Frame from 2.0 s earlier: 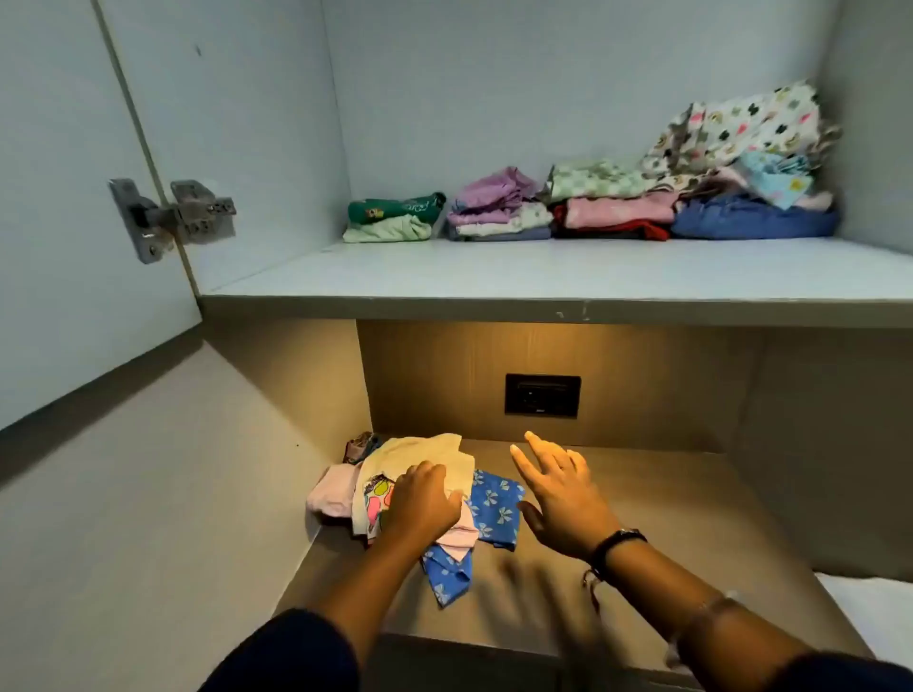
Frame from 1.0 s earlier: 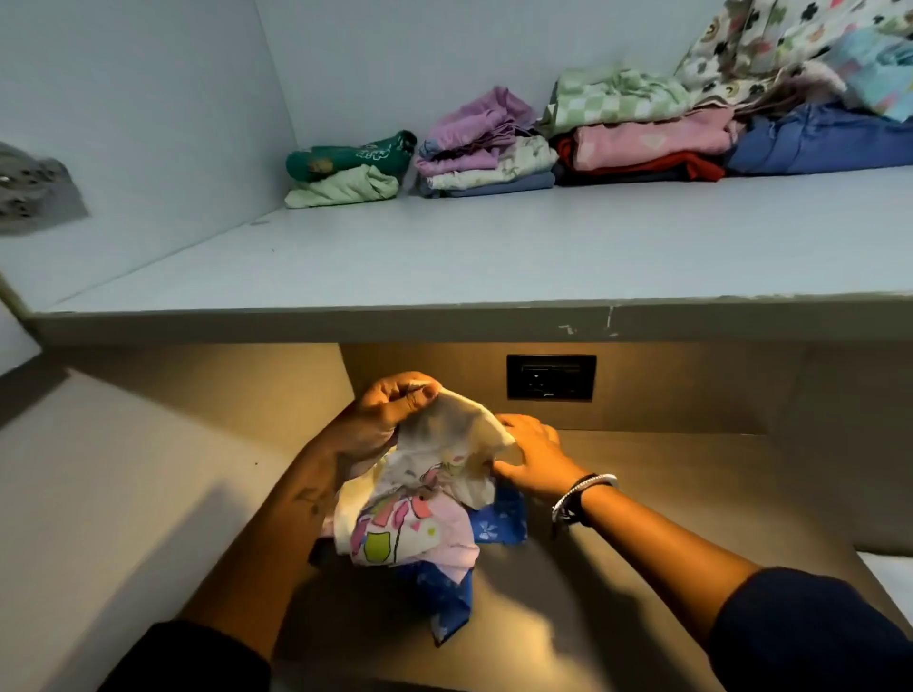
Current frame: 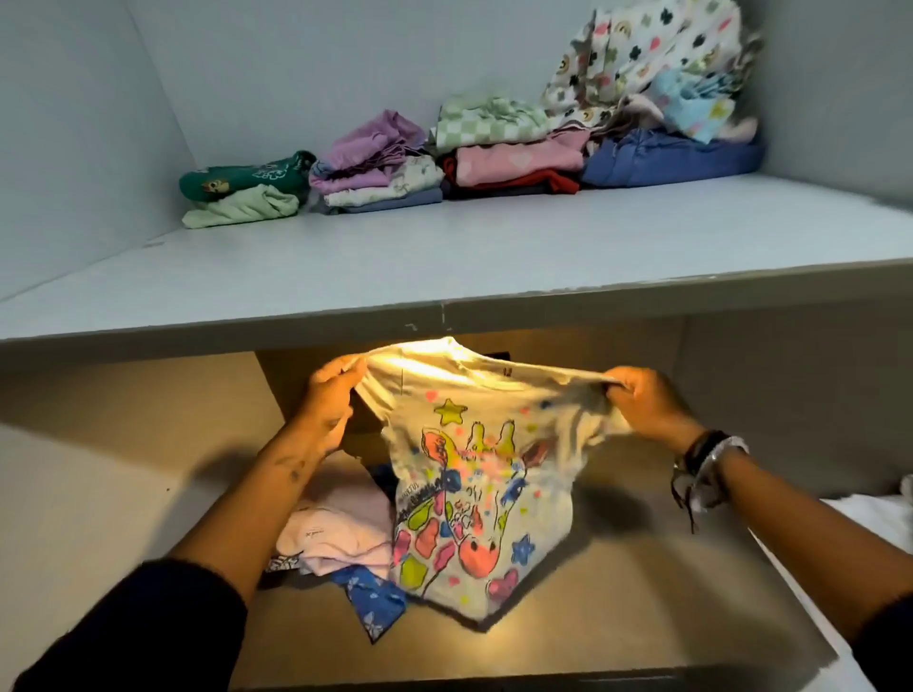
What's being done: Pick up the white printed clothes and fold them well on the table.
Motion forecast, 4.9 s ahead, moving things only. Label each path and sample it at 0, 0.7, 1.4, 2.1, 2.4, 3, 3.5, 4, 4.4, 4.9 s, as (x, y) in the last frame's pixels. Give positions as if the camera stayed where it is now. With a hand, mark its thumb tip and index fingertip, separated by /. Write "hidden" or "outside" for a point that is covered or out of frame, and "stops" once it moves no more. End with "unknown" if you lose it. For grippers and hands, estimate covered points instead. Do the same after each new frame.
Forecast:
white giraffe-print T-shirt: (471, 478) (544, 543) (536, 564) (589, 593) (593, 597) (585, 503) (584, 458) (567, 592) (554, 576) (561, 575)
left hand: (362, 364)/(372, 360) (405, 590)/(408, 594) (452, 515)/(445, 483) (556, 564)/(551, 552) (578, 555)/(544, 539) (560, 464)/(535, 438) (544, 494)/(540, 484) (538, 606)/(526, 598) (519, 527)/(504, 525) (517, 539)/(503, 498)
right hand: (613, 393)/(602, 401) (689, 580)/(691, 582) (602, 530)/(618, 515) (626, 545)/(644, 523) (629, 592)/(646, 604) (650, 494)/(661, 476) (650, 477)/(643, 477) (625, 603)/(627, 606) (612, 551)/(609, 560) (615, 580)/(623, 569)

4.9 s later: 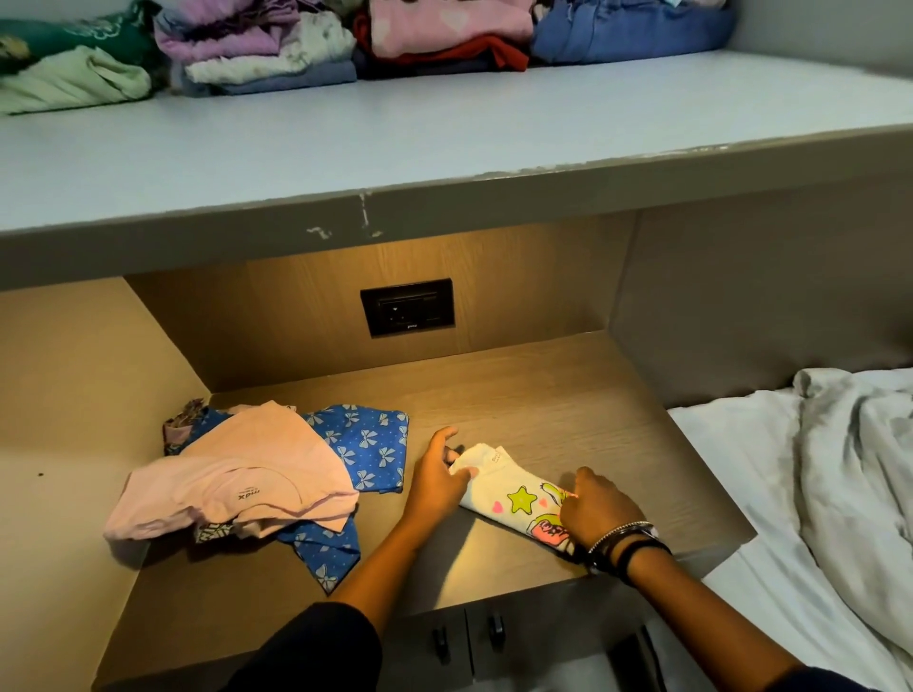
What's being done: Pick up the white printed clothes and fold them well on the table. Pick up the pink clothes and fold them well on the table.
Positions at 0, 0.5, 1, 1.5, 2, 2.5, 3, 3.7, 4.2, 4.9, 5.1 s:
white giraffe-print T-shirt: (516, 499) (513, 497) (629, 455) (673, 470) (668, 493) stops
pink floral T-shirt: (242, 475) (242, 475) (242, 475) (242, 475) (242, 475) (258, 462) (298, 425) (511, 575) (482, 556) (452, 348) (463, 357)
left hand: (471, 470)/(454, 432) (501, 490)/(494, 495) (617, 441)/(619, 427) (647, 466)/(644, 437) (468, 477)/(467, 446) (206, 511)/(209, 491) (183, 409)/(168, 408) (420, 450)/(427, 463) (440, 446)/(472, 458) (416, 296)/(399, 298) (437, 388)/(430, 371)
right hand: (568, 497)/(575, 486) (506, 502)/(519, 488) (621, 449)/(630, 448) (667, 468)/(670, 440) (561, 469)/(568, 429) (295, 503)/(305, 488) (364, 358)/(355, 377) (476, 393)/(521, 434) (481, 476)/(470, 477) (504, 245)/(483, 241) (521, 338)/(494, 342)

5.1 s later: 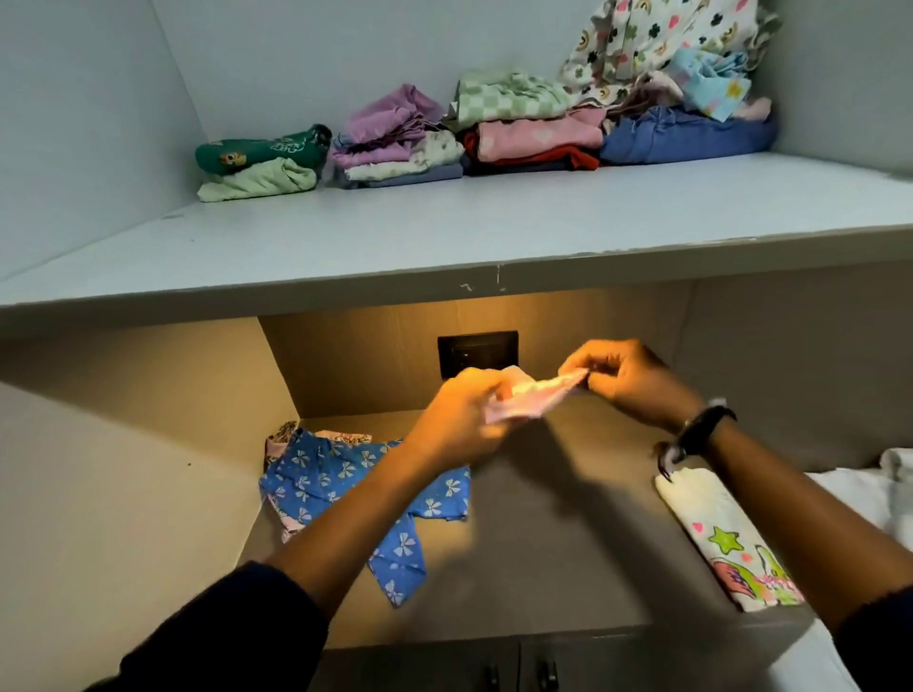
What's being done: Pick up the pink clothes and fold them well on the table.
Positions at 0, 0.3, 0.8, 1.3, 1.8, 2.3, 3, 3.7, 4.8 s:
pink floral T-shirt: (531, 397) (534, 541) (528, 543) (531, 555) (533, 555) (525, 547) (525, 542) (530, 555) (564, 569)
left hand: (511, 418)/(504, 404) (546, 644)/(539, 602) (538, 688)/(545, 651) outside (554, 662)/(547, 650) (525, 582)/(502, 552) (528, 618)/(532, 561) (517, 527)/(517, 531) (555, 562)/(559, 553)
right hand: (586, 381)/(563, 382) (600, 600)/(591, 605) (542, 629)/(547, 634) (542, 622)/(546, 600) (556, 674)/(539, 636) (545, 574)/(566, 577) (560, 650)/(538, 602) (535, 523)/(544, 516) (572, 570)/(567, 562)

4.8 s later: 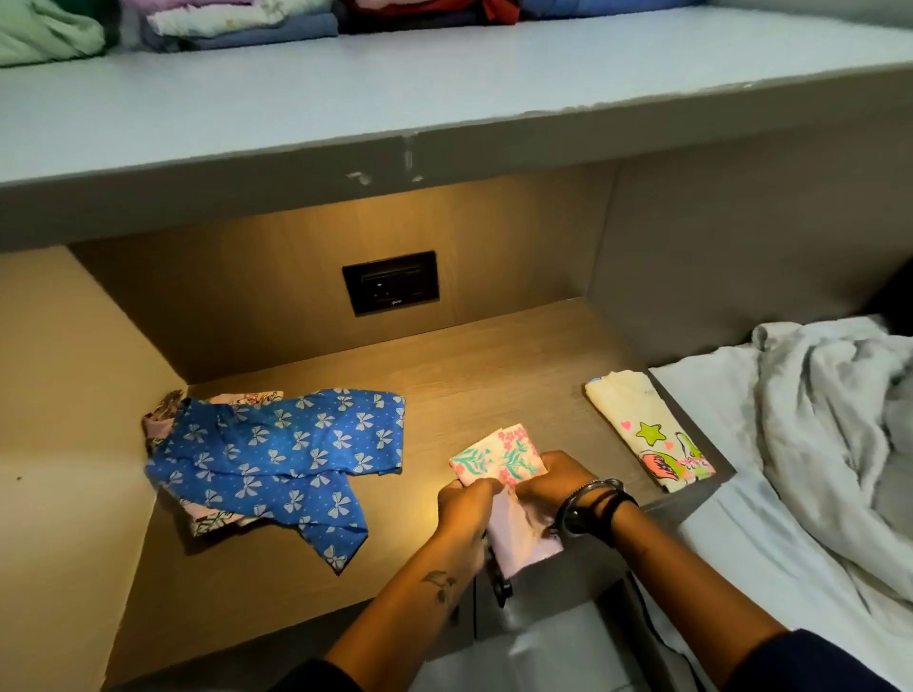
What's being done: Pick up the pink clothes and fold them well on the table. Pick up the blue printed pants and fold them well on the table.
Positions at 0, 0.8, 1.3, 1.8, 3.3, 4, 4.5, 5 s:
pink floral T-shirt: (508, 492) (674, 405) (628, 407) hidden (664, 424) stops
blue bow-print pants: (285, 459) (285, 459) (285, 459) (282, 455) (453, 439) (443, 376) (383, 389) (444, 433)
left hand: (500, 491)/(503, 480) (637, 417)/(631, 381) (536, 444)/(530, 414) (188, 450)/(172, 458) (438, 292)/(437, 315) (388, 269)/(392, 231) (257, 263)/(269, 213) (293, 470)/(295, 450)
right hand: (517, 493)/(511, 487) (652, 413)/(668, 372) (613, 418)/(620, 393) (291, 469)/(299, 436) (460, 314)/(444, 321) (469, 370)/(441, 311) (434, 483)/(415, 462) (526, 397)/(527, 379)

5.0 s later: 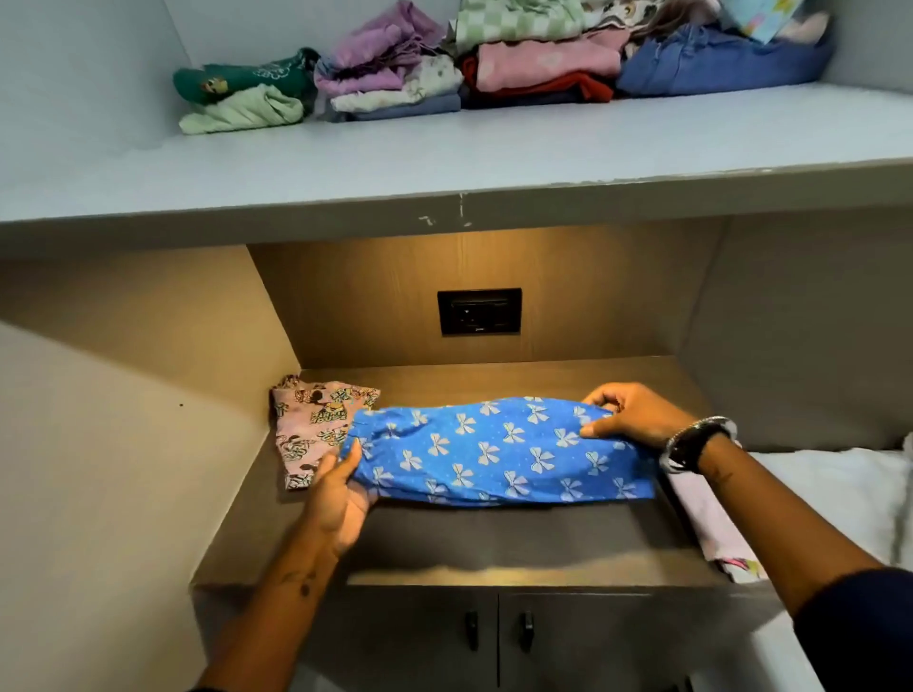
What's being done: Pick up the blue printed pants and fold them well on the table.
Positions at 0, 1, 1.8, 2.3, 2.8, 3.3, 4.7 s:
blue bow-print pants: (496, 454) (523, 483) (543, 478) (573, 476) (585, 468) (596, 478) (746, 459)
left hand: (361, 450)/(366, 434) (560, 493)/(527, 457) (499, 455)/(484, 462) (555, 423)/(542, 441) (578, 468)/(552, 474) (551, 448)/(547, 470) (729, 456)/(710, 449)
right hand: (581, 437)/(586, 421) (583, 473)/(570, 468) (468, 513)/(492, 498) (580, 490)/(580, 482) (609, 491)/(602, 487) (617, 520)/(602, 506) (742, 465)/(748, 447)

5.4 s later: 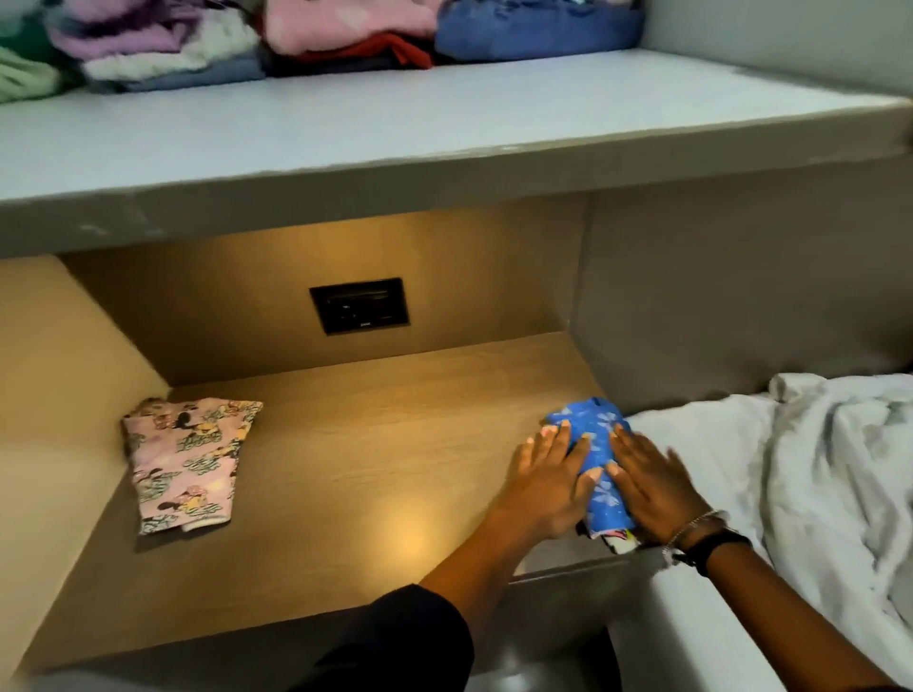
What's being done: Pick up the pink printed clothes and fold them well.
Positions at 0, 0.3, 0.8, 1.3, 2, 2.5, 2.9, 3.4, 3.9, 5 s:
blue bow-print pants: (596, 459) (577, 464) stops
pink cartoon-print shorts: (188, 461) (188, 461) (206, 460) (282, 514) (268, 395) (325, 475) (335, 487) (337, 518) (362, 390) (395, 498)
left hand: (598, 468)/(580, 431) (331, 470)/(327, 427) (208, 509)/(220, 497) (177, 531)/(197, 456) (228, 351)/(226, 365) (189, 425)/(199, 422) (289, 410)/(279, 404) (292, 409)/(268, 312) (321, 393)/(319, 374) (370, 484)/(335, 475)
right hand: (611, 463)/(613, 434) (463, 444)/(480, 414) (237, 487)/(231, 479) (220, 483)/(252, 454) (250, 355)/(255, 353) (340, 411)/(354, 402) (293, 389)/(288, 384) (290, 413)/(302, 395) (368, 365)/(361, 339) (391, 567)/(392, 515)

